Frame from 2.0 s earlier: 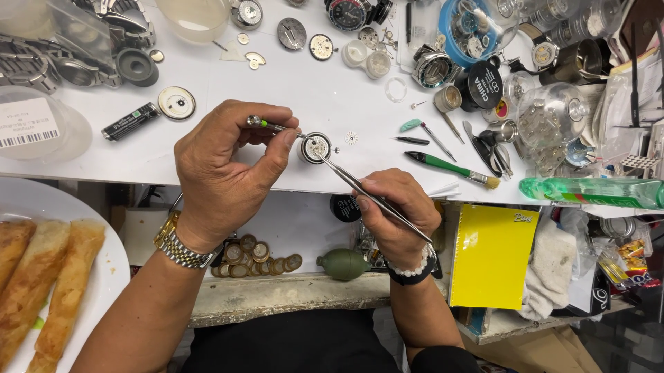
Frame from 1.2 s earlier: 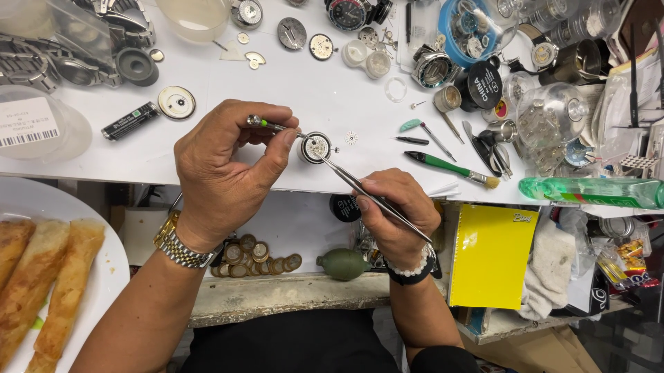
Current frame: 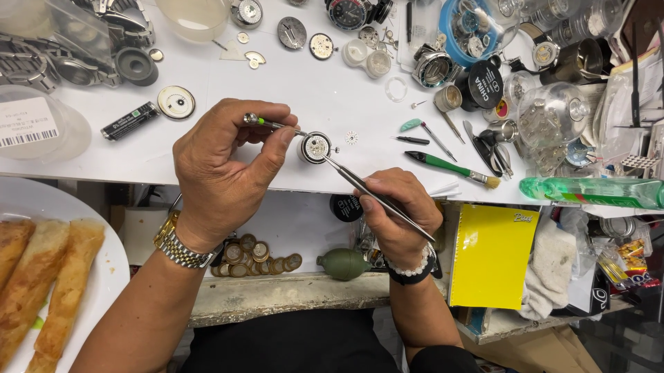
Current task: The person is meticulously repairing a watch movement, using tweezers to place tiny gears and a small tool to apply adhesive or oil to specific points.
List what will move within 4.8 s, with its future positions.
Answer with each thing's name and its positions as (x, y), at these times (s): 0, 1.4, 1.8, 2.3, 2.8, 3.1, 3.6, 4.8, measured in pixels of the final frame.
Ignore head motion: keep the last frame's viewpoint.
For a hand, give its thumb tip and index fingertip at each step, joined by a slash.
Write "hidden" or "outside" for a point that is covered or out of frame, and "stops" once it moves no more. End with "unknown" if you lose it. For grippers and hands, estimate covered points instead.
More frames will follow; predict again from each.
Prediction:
small screwdriver with green band: (273, 124) (408, 165) (366, 145) (358, 147) (356, 145) (348, 153) (345, 154) (344, 146)
metal tweezers: (380, 199) hidden (416, 191) stops
left hand: (289, 125)/(282, 113) (376, 189)/(348, 122) (332, 170)/(296, 81) (324, 164)/(296, 80) stops
right hand: (363, 196)/(369, 184) (420, 167)/(419, 155) (353, 154)/(394, 130) (346, 156)/(389, 129) (343, 155)/(383, 129) (340, 154)/(366, 143) (334, 152)/(361, 143) (348, 144)/(357, 124)

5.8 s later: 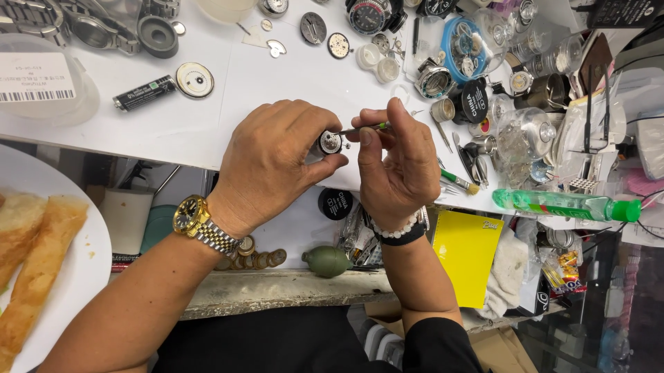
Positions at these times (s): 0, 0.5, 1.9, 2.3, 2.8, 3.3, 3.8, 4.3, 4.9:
small screwdriver with green band: (371, 127) (368, 127) (363, 126) (363, 127) (373, 141) (407, 148) (398, 164) stops
metal tweezers: (447, 186) (447, 186) (447, 186) (447, 186) (447, 186) (447, 186) (447, 186) (447, 186) (501, 170)
left hand: (346, 156)/(332, 133) (344, 153)/(331, 134) (344, 153)/(331, 132) (344, 153)/(331, 125) (341, 155)/(323, 136) (341, 156)/(327, 123) (345, 165)/(335, 108) (343, 159)/(338, 105) (346, 157)/(344, 108)
right hand: (369, 131)/(398, 108) (365, 129)/(393, 107) (362, 127)/(383, 105) (361, 128)/(385, 106) (372, 144)/(403, 122) (407, 132)/(439, 115) (418, 175)/(426, 157) (434, 183)/(437, 174) (469, 175)/(473, 167)

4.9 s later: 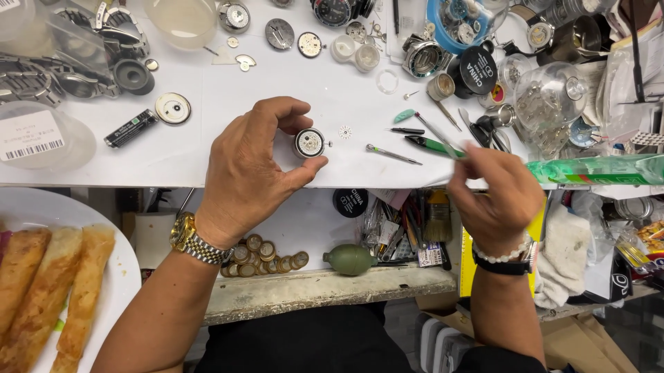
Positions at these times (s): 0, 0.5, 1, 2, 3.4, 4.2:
metal tweezers: (456, 153) (375, 201) (359, 202) (352, 203) (350, 202) (352, 197)
right hand: (470, 155)/(468, 147) (368, 204)/(372, 185) (344, 196)/(350, 181) (342, 195)/(351, 177) (340, 194)/(347, 179) (342, 185)/(349, 171)

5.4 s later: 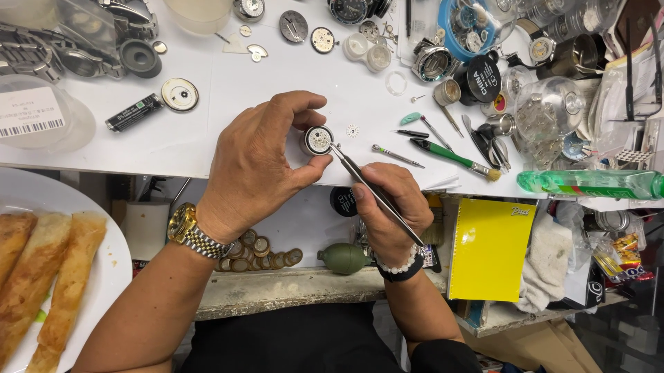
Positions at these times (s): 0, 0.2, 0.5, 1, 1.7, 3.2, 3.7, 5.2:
small screwdriver with green band: (397, 156) (397, 156) (397, 156) (397, 156) (397, 156) (345, 136) stops
metal tweezers: (377, 196) (377, 196) (376, 196) (418, 197) (434, 160) (440, 177) stops
left hand: (325, 157)/(317, 104) (325, 158)/(317, 106) (325, 156)/(316, 105) (329, 158)/(316, 105) (332, 158)/(323, 106) (329, 158)/(317, 139) stops
right hand: (356, 186)/(367, 173) (357, 186)/(365, 174) (356, 186)/(364, 174) (455, 203)/(413, 183) (433, 157)/(434, 149) (349, 138)/(366, 115) (345, 139)/(360, 117) (339, 140)/(357, 123)

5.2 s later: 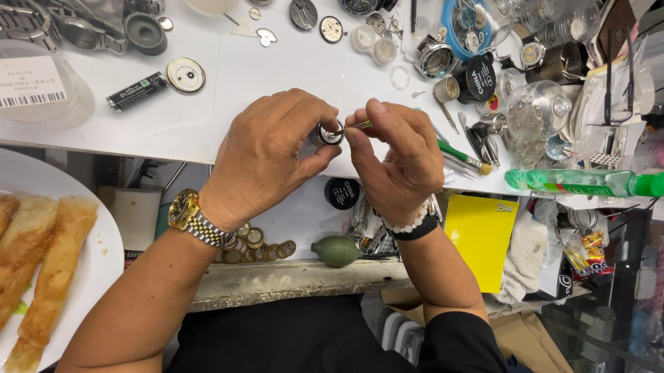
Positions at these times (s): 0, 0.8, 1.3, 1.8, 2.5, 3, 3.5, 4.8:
right hand: (352, 129)/(377, 110) (358, 122)/(372, 105) (358, 124)/(371, 100) (354, 126)/(364, 103) (368, 118)/(390, 88) (365, 117)/(386, 91) (363, 118)/(384, 91) (362, 115)/(382, 96)

